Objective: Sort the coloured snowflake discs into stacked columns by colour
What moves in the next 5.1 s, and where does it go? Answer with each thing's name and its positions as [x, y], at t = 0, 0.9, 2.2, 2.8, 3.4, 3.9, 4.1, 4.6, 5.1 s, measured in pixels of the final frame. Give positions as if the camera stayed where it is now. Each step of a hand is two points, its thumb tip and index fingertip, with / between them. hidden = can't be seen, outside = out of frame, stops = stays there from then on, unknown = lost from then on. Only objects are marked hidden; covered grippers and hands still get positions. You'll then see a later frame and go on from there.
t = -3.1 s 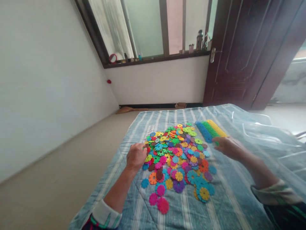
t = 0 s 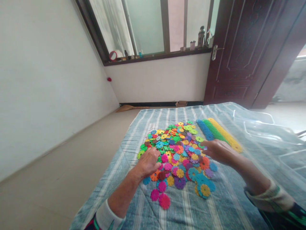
green snowflake disc: hidden [166, 154] [224, 143] [224, 141] [223, 143] hidden hidden hidden [228, 146]
left hand: [157, 163]/[158, 160] [162, 152]/[160, 162] [164, 149]/[163, 154] [164, 150]/[162, 155] [163, 150]/[161, 154] [153, 155]/[153, 158] [154, 155]/[156, 156] [158, 155]/[162, 153] [158, 149]/[160, 152]
right hand: [205, 151]/[202, 151] [195, 156]/[193, 156] [230, 143]/[225, 143] [227, 145]/[219, 141] [226, 146]/[219, 145] [216, 147]/[210, 145] [212, 149]/[206, 146] [207, 152]/[203, 153] [204, 153]/[201, 153]

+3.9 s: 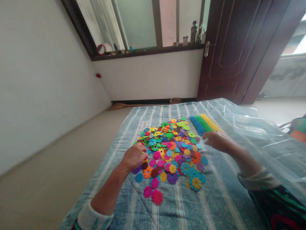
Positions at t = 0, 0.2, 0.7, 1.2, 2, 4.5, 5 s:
left hand: [145, 154]/[146, 157] [147, 154]/[149, 154] [151, 153]/[155, 151] [151, 147]/[153, 150] [175, 156]/[176, 159] unknown
right hand: [207, 142]/[202, 140] [203, 144]/[198, 142] [199, 148]/[195, 148] [196, 149]/[193, 148] [181, 157]/[179, 159] unknown

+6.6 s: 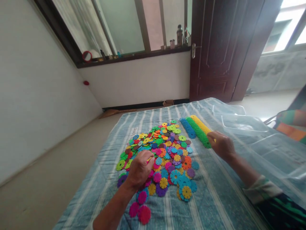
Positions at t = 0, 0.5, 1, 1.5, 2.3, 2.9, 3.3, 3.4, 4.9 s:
green snowflake disc: hidden hidden hidden hidden hidden hidden [173, 158] [176, 160] [207, 141]
left hand: [152, 157]/[155, 159] [161, 160]/[164, 156] [165, 164]/[166, 158] [172, 173]/[177, 169] [155, 156]/[153, 154] [150, 151]/[152, 155] [168, 159]/[171, 161] [171, 162]/[175, 162] [175, 166]/[177, 168]
right hand: [210, 136]/[208, 139] [206, 140]/[205, 144] [205, 141]/[204, 145] [205, 144]/[204, 147] [204, 144]/[203, 146] [204, 144]/[203, 147] [181, 159]/[177, 155] [178, 163]/[174, 158] [206, 145]/[205, 137]

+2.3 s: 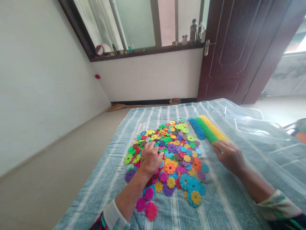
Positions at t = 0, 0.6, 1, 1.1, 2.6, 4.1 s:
green snowflake disc: hidden hidden [183, 157] [185, 159] [217, 143] [218, 141]
left hand: [161, 152]/[160, 150] [157, 148]/[159, 151] [176, 158]/[179, 159] [180, 161]/[183, 161] [183, 165]/[185, 167] [183, 167]/[184, 168]
right hand: [214, 146]/[213, 148] [214, 145]/[212, 148] [190, 159]/[186, 154] [187, 162]/[182, 157] [216, 147]/[214, 138] [215, 147]/[215, 137]

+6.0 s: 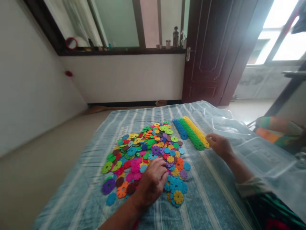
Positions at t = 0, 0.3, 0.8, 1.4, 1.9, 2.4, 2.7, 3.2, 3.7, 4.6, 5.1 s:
yellow snowflake disc: hidden hidden hidden hidden hidden hidden hidden hidden hidden [194, 139] [208, 143]
left hand: [166, 172]/[168, 175] [164, 171]/[165, 175] [140, 164]/[142, 167] [134, 176]/[138, 175] [147, 172]/[148, 171] [152, 167]/[152, 163] [152, 163]/[149, 154] [135, 148]/[137, 143] [135, 145]/[138, 147] [166, 153]/[166, 154] [162, 150]/[162, 153]
right hand: [206, 138]/[205, 139] [199, 143]/[198, 143] [191, 150]/[191, 152] [191, 151]/[192, 153] [191, 151]/[191, 153] [191, 151]/[191, 153] [190, 152]/[190, 153] [190, 152]/[191, 153] [189, 151]/[189, 154] [197, 141]/[196, 144] [212, 143]/[209, 144]

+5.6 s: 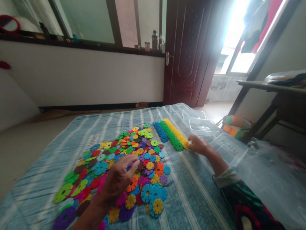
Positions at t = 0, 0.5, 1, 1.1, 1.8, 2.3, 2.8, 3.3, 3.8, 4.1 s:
yellow snowflake disc: [187, 145] [187, 144] [188, 148] [188, 148] [187, 150] stops
left hand: [139, 161]/[140, 162] [131, 157]/[131, 158] [94, 155]/[97, 157] [96, 158]/[99, 160] [98, 167]/[105, 166] [86, 169]/[93, 162] [92, 162]/[97, 161] [100, 159]/[102, 162] [92, 156]/[97, 151] [101, 155]/[104, 147]
right hand: [187, 146]/[187, 142] [186, 147]/[186, 142] [188, 149]/[187, 145] [188, 149]/[187, 145] [176, 149]/[176, 150] [163, 166]/[167, 169] [161, 168]/[165, 173] stops

